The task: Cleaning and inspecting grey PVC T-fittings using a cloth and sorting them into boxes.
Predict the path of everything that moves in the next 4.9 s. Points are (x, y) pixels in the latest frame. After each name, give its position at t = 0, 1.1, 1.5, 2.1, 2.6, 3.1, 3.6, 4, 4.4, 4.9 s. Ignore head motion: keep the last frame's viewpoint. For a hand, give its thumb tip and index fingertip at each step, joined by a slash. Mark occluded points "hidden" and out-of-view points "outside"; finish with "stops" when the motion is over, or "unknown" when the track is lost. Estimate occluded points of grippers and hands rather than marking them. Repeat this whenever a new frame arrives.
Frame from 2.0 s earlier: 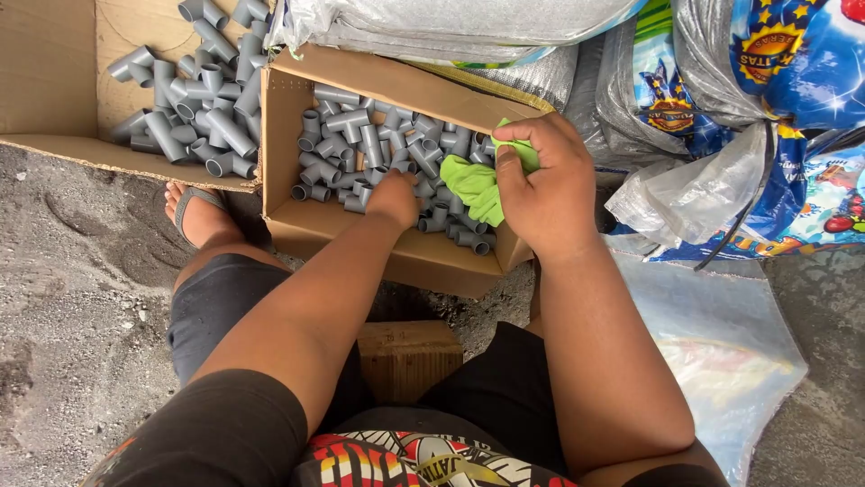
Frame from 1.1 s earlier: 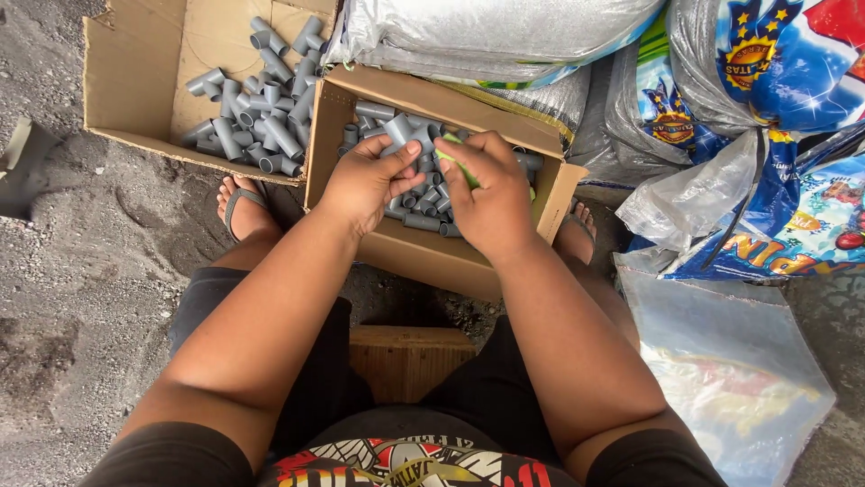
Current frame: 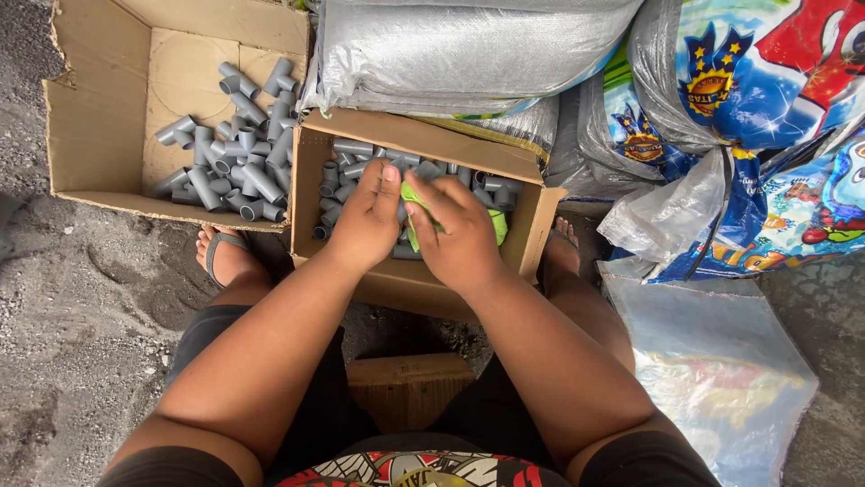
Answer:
green cloth: (446, 211) (436, 210) (435, 220) (416, 210) (406, 221) (416, 236) (394, 226) (410, 234) (420, 230) (428, 234)
grey PVC T-fitting: (401, 203) (413, 195) (417, 177) (403, 193) (416, 182) (409, 182) (408, 181) (413, 181) stops
left hand: (385, 169)/(403, 184) (397, 170)/(420, 190) (380, 165)/(399, 184) (379, 173)/(401, 195) stops
right hand: (414, 205)/(406, 171) (435, 182)/(430, 170) (407, 206)/(398, 190) (429, 185)/(427, 173) (410, 213)/(408, 206) (394, 219)/(390, 215) (399, 204)/(397, 197) (403, 207)/(402, 200) (396, 211)/(398, 204) (398, 212)/(400, 206)

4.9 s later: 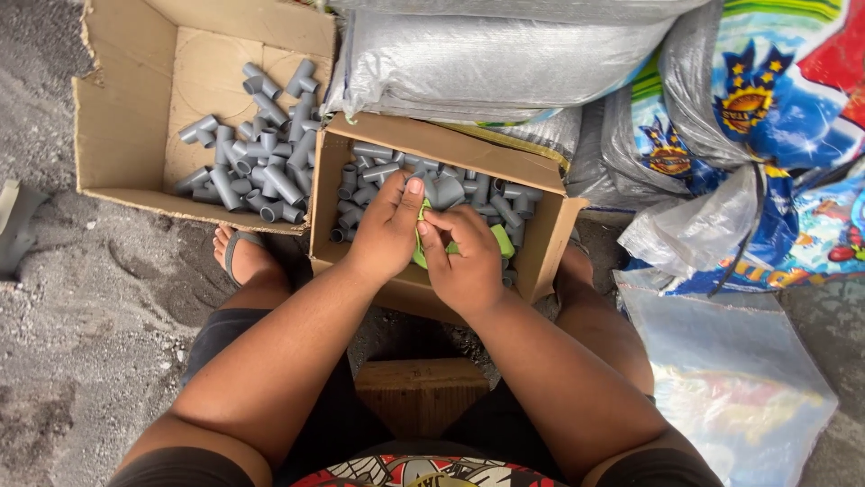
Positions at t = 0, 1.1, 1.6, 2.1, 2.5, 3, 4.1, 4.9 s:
green cloth: (451, 243) (487, 243) (478, 251) (462, 259) (482, 274) (482, 276) (397, 250) (451, 269)
grey PVC T-fitting: (441, 192) (446, 200) (441, 206) (452, 231) (481, 225) (476, 249) (370, 226) (437, 232)
left hand: (409, 181)/(423, 201) (416, 192)/(426, 215) (408, 197)/(417, 218) (452, 217)/(457, 227) (481, 204)/(494, 218) (461, 227)/(473, 241) (363, 232)/(372, 208) (436, 247)/(428, 231)
right hand: (423, 221)/(425, 214) (435, 227)/(435, 220) (429, 241)/(424, 222) (479, 250)/(487, 208) (509, 255)/(519, 203) (507, 263)/(518, 221) (400, 242)/(406, 223) (464, 249)/(472, 236)

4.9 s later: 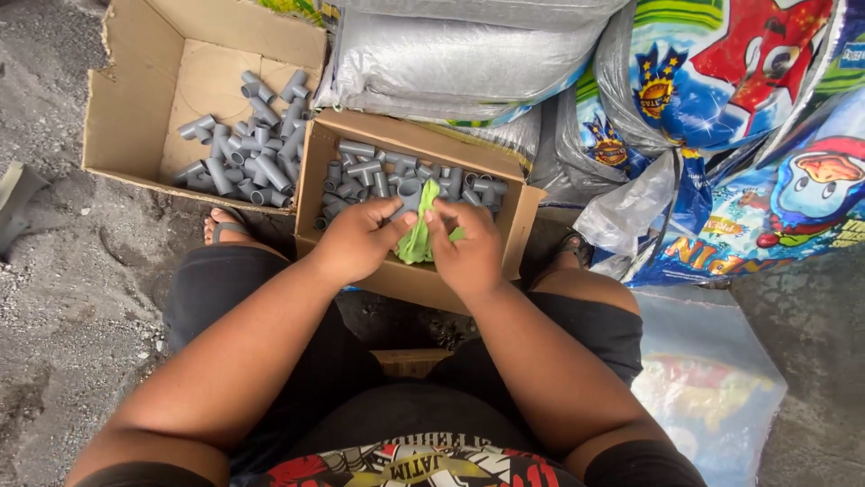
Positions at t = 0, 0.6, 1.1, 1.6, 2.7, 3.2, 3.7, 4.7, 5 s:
green cloth: (419, 230) (443, 223) (397, 218) (385, 214) (404, 229) (411, 224) (415, 221) (413, 236) (410, 234)
grey PVC T-fitting: (408, 203) (438, 194) (410, 201) (370, 200) (373, 194) (394, 207) (395, 202) (401, 214) (401, 211)
left hand: (407, 213)/(401, 205) (444, 195)/(445, 193) (392, 206)/(395, 201) (373, 203)/(382, 200) (372, 208)/(379, 205) (398, 217)/(399, 224) (396, 216)/(400, 223) stops
right hand: (430, 213)/(437, 201) (452, 219)/(459, 193) (396, 239)/(396, 200) (377, 241)/(391, 183) (388, 227)/(378, 203) (406, 239)/(406, 204) (408, 228)/(405, 209) (424, 222)/(428, 214) (423, 218)/(419, 208)

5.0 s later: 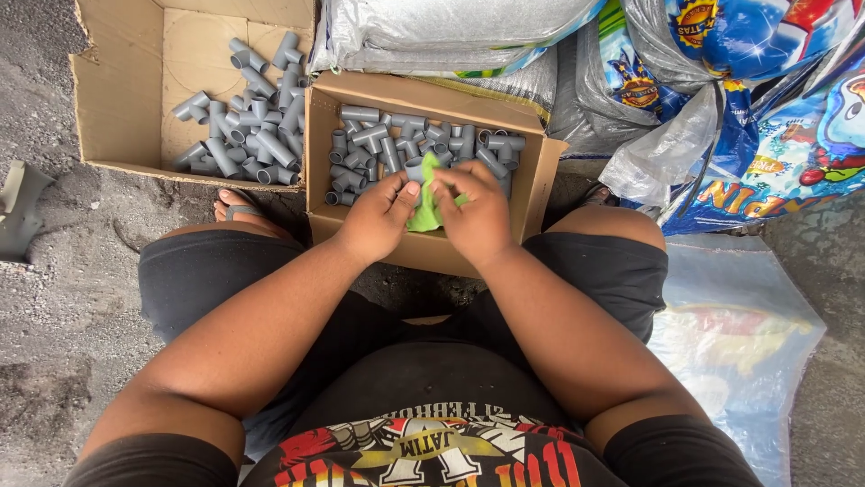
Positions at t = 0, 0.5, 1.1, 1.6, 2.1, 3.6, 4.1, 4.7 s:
green cloth: (427, 200) (428, 206) (429, 200) (439, 196) (424, 219) (423, 203) (423, 202) (429, 206)
grey PVC T-fitting: (415, 177) (419, 184) (409, 197) (425, 189) (404, 179) (410, 172) (404, 176) (415, 180)
left hand: (415, 184)/(419, 183) (416, 191)/(422, 192) (425, 194)/(425, 191) (436, 212)/(421, 185) (416, 184)/(414, 159) (421, 188)/(409, 179) (416, 185)/(404, 183) (426, 198)/(415, 181)
right hand: (439, 182)/(435, 171) (441, 182)/(444, 175) (430, 190)/(422, 163) (447, 172)/(441, 165) (432, 195)/(420, 160) (431, 196)/(427, 172) (430, 193)/(423, 169) (447, 179)/(442, 160)

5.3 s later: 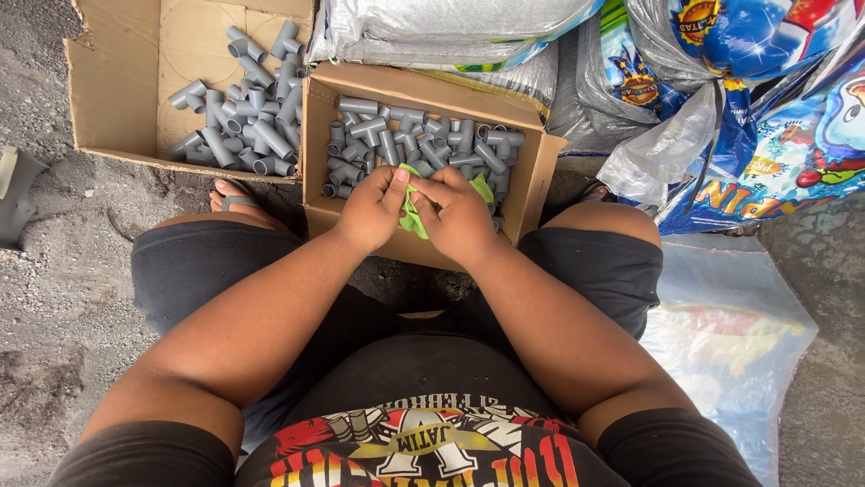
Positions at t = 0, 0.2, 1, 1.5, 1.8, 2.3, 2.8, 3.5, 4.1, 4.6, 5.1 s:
green cloth: (416, 206) (426, 196) (416, 184) (442, 191) (438, 190) (434, 202) (435, 203) (440, 203) (419, 224) (436, 208) (445, 198)
grey PVC T-fitting: (404, 198) (415, 199) (408, 190) (416, 205) (412, 184) (416, 185) (418, 181) (402, 189) (382, 155) (374, 160) (394, 175)
left hand: (399, 171)/(409, 187) (411, 173)/(411, 183) (397, 165)/(399, 186) (413, 173)/(407, 190) (427, 187)/(415, 178) (422, 179)/(422, 171) (424, 197)/(414, 155) (415, 169)/(411, 185) (358, 136)/(382, 164) (336, 128)/(385, 168) (368, 150)/(390, 180)
right hand: (419, 196)/(408, 180) (436, 178)/(431, 157) (408, 208)/(417, 154) (408, 219)/(416, 158) (423, 199)/(430, 154) (421, 195)/(421, 176) (423, 186)/(433, 177) (391, 214)/(409, 166) (412, 200)/(421, 181) (442, 241)/(423, 237) (478, 179)/(489, 165)

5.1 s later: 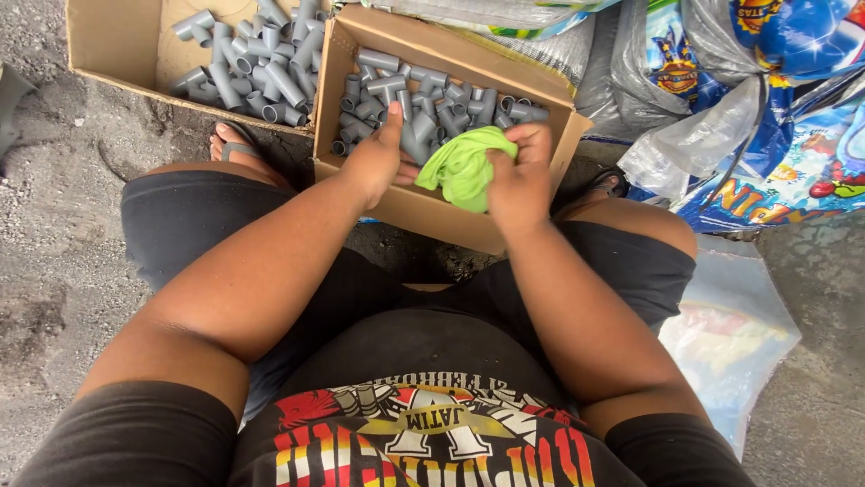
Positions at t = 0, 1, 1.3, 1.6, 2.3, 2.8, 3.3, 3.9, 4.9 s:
green cloth: (466, 166) (463, 181) (442, 149) (441, 150) (456, 151) (439, 176) (447, 185) (448, 173) (436, 156)
grey PVC T-fitting: (416, 137) (458, 153) (438, 174) (441, 187) (435, 173) (414, 180) (424, 196) (424, 165) (419, 144)
left hand: (394, 105)/(409, 142) (439, 143)/(451, 140) (435, 141)/(443, 182) (442, 148)/(439, 186) (452, 140)/(440, 174) (422, 162)/(423, 194) (427, 176)/(428, 209) (434, 166)/(433, 184) (428, 157)/(432, 148)
right hand: (503, 151)/(517, 137) (475, 163)/(477, 151) (459, 184)/(449, 144) (462, 180)/(450, 154) (459, 177)/(454, 150) (439, 187)/(438, 150) (448, 204)/(447, 182) (453, 165)/(456, 156) (442, 162)/(437, 150)

